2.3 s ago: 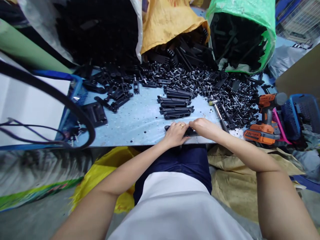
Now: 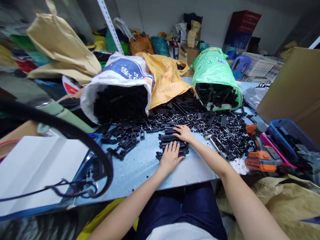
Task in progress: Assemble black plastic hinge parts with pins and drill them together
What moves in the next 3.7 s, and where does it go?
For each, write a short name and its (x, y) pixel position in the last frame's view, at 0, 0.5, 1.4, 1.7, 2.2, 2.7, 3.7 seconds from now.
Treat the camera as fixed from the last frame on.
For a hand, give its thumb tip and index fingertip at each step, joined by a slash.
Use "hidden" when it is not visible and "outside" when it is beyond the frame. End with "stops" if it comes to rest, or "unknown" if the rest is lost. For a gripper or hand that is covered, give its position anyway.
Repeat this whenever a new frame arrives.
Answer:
long black plastic hinge arm: hidden hidden (195, 158) (187, 164) (185, 165) (180, 161) (179, 174)
small black plastic hinge bracket: (142, 135) (155, 147) (177, 168) (171, 165) (174, 164) (174, 163) (169, 182)
left hand: (182, 157)/(179, 146) (153, 137)/(150, 134) (175, 170)/(177, 168) (167, 170)/(170, 164) (173, 168)/(175, 160) (172, 169)/(174, 158) (168, 177)/(159, 168)
right hand: (172, 136)/(172, 131) (179, 112)/(180, 106) (193, 159)/(193, 149) (192, 166)/(192, 156) (180, 160)/(176, 151) (177, 168)/(173, 153) unknown

